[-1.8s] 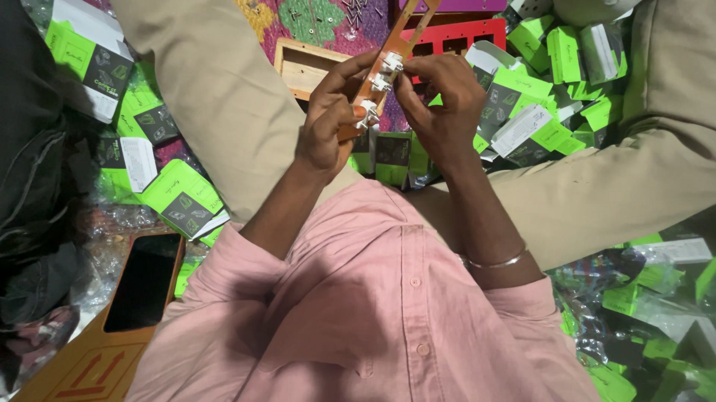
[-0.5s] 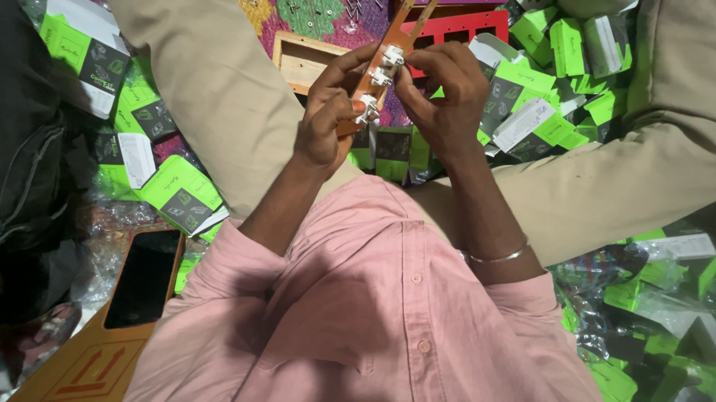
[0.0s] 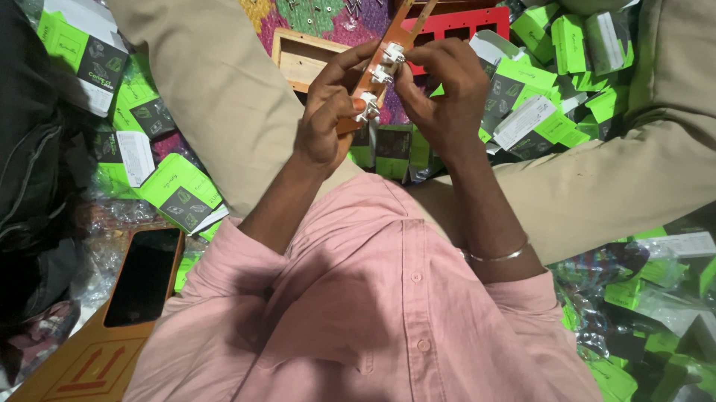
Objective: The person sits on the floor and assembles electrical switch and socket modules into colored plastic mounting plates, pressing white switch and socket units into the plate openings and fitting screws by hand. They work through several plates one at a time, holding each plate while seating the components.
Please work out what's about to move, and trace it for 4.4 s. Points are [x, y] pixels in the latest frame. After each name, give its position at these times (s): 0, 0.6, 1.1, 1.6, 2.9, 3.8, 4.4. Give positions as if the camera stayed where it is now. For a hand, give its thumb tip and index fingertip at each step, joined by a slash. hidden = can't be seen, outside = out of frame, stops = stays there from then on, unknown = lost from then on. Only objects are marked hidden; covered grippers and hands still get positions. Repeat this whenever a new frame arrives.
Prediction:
right hand: [400, 65]/[408, 54] [403, 61]/[411, 53] [399, 66]/[407, 58] [402, 64]/[409, 54] [407, 64]/[412, 71] [407, 64]/[414, 62] [408, 58]/[413, 68]

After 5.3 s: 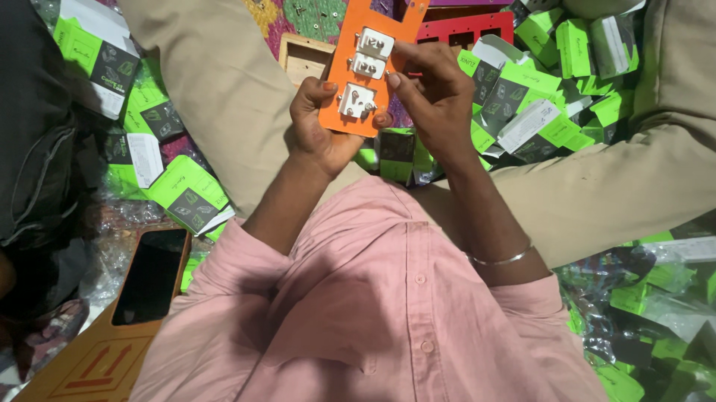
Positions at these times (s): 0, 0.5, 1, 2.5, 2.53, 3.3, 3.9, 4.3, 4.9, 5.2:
orange mounting plate with white switches and socket: [374, 50] [373, 52] [392, 65] [392, 51] [382, 37] [109, 22] [147, 17] [161, 17] [245, 12] [381, 48]
left hand: [328, 85]/[364, 56] [328, 86]/[362, 51] [359, 110]/[376, 49] [372, 94]/[386, 38] [351, 90]/[364, 31] [128, 109]/[115, 45] [155, 103]/[141, 36] [165, 105]/[151, 42] [224, 96]/[219, 26] [342, 106]/[357, 45]
right hand: [393, 80]/[398, 52] [389, 80]/[395, 64] [407, 69]/[413, 57] [410, 57]/[412, 53] [407, 52]/[408, 51] outside outside outside outside [424, 62]/[426, 45]

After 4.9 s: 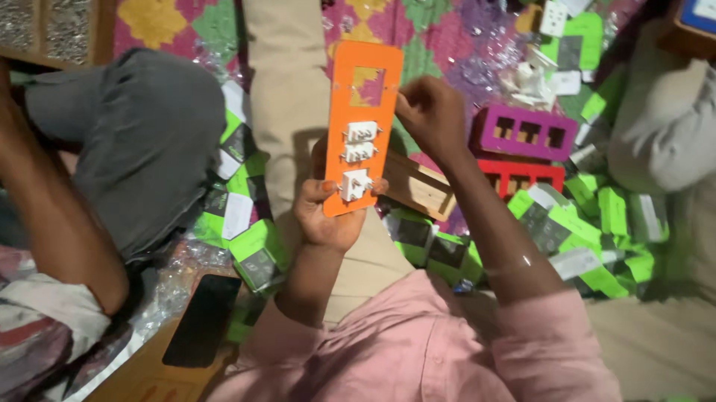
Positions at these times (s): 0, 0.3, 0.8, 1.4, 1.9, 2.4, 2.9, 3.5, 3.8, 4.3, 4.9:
orange mounting plate with white switches and socket: [361, 130] [456, 175] [461, 186] [465, 183] [472, 175] [469, 178] [468, 179] [483, 172] stops
left hand: [326, 185]/[337, 133] [414, 212]/[435, 166] [429, 217]/[450, 175] [435, 222]/[455, 180] [439, 225]/[459, 183] [438, 223]/[460, 181] [440, 219]/[457, 179] [459, 203]/[476, 169] [463, 193]/[480, 162] [461, 199]/[480, 162] [464, 193]/[479, 164]
right hand: [393, 95]/[404, 96] [487, 191]/[491, 179] [465, 199]/[472, 191] [468, 195]/[479, 190] [467, 195]/[479, 188] [469, 194]/[480, 188] [469, 196]/[480, 191] [482, 184]/[491, 183] [487, 175]/[497, 173] stops

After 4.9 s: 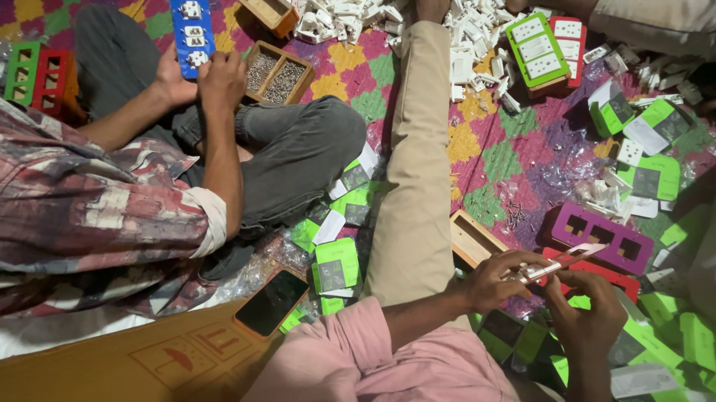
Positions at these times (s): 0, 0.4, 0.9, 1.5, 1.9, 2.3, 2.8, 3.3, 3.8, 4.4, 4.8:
right hand: [551, 278]/[563, 278] [552, 277]/[560, 278] [552, 274]/[563, 271] [554, 279]/[562, 274] [553, 278]/[558, 269] [552, 277]/[557, 270] [551, 273]/[557, 265] [551, 270]/[558, 265] [549, 270]/[555, 267] [552, 272]/[560, 270] [556, 271]/[563, 271]

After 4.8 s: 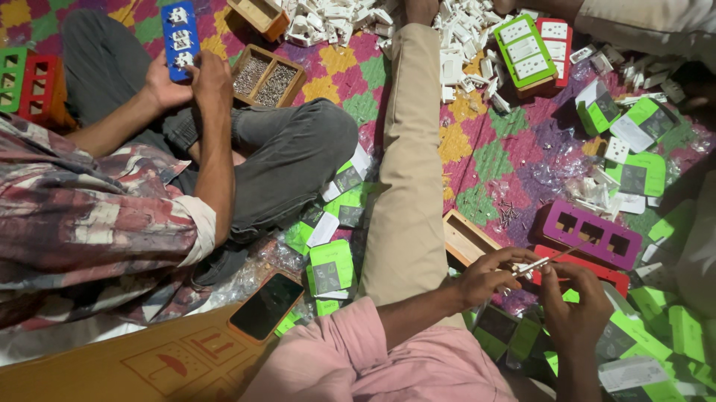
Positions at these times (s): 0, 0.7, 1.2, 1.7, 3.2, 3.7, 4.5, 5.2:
orange mounting plate with white switches and socket: [543, 261] [544, 265] [545, 265] [547, 262] [523, 266] [526, 269] stops
left hand: [512, 281]/[533, 259] [515, 282]/[537, 261] [514, 285]/[536, 261] [521, 277]/[538, 257] [488, 292]/[512, 264] [488, 291]/[514, 266] stops
right hand: [548, 268]/[555, 269] [554, 268]/[567, 263] [550, 271]/[573, 262] [554, 269]/[576, 261] [520, 272]/[552, 264] [527, 274]/[556, 265] [526, 274]/[558, 267] [523, 275]/[562, 266]

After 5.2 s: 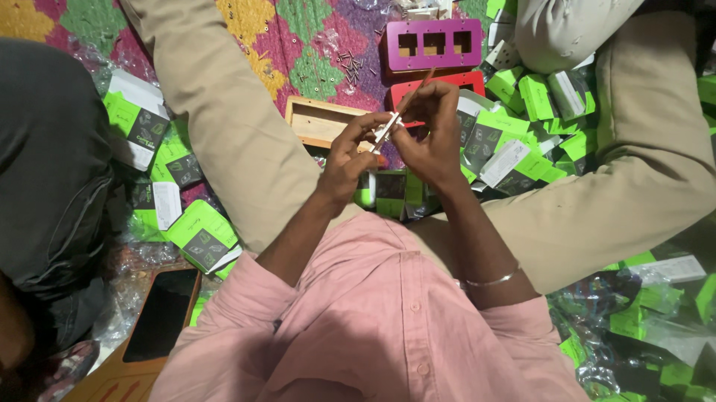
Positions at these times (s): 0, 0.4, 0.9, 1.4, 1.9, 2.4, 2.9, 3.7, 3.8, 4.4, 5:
orange mounting plate with white switches and socket: [397, 115] [398, 116] [397, 115] [398, 116] [396, 113] [396, 113] [397, 114] [365, 98] [365, 98] [387, 114] [323, 107]
left hand: [376, 159]/[389, 119] [375, 159]/[389, 120] [371, 155]/[386, 117] [373, 156]/[389, 120] [373, 157]/[387, 118] [372, 158]/[387, 119] [375, 160]/[388, 120] [336, 132]/[346, 89] [336, 132]/[348, 89] [367, 158]/[380, 116] [322, 111]/[336, 97]
right hand: [395, 123]/[422, 94] [404, 116]/[424, 92] [397, 120]/[422, 90] [403, 114]/[426, 88] [400, 117]/[426, 85] [399, 118]/[428, 85] [401, 117]/[427, 86] [381, 122]/[383, 102] [381, 123]/[383, 102] [464, 83]/[435, 87] [391, 116]/[386, 105]

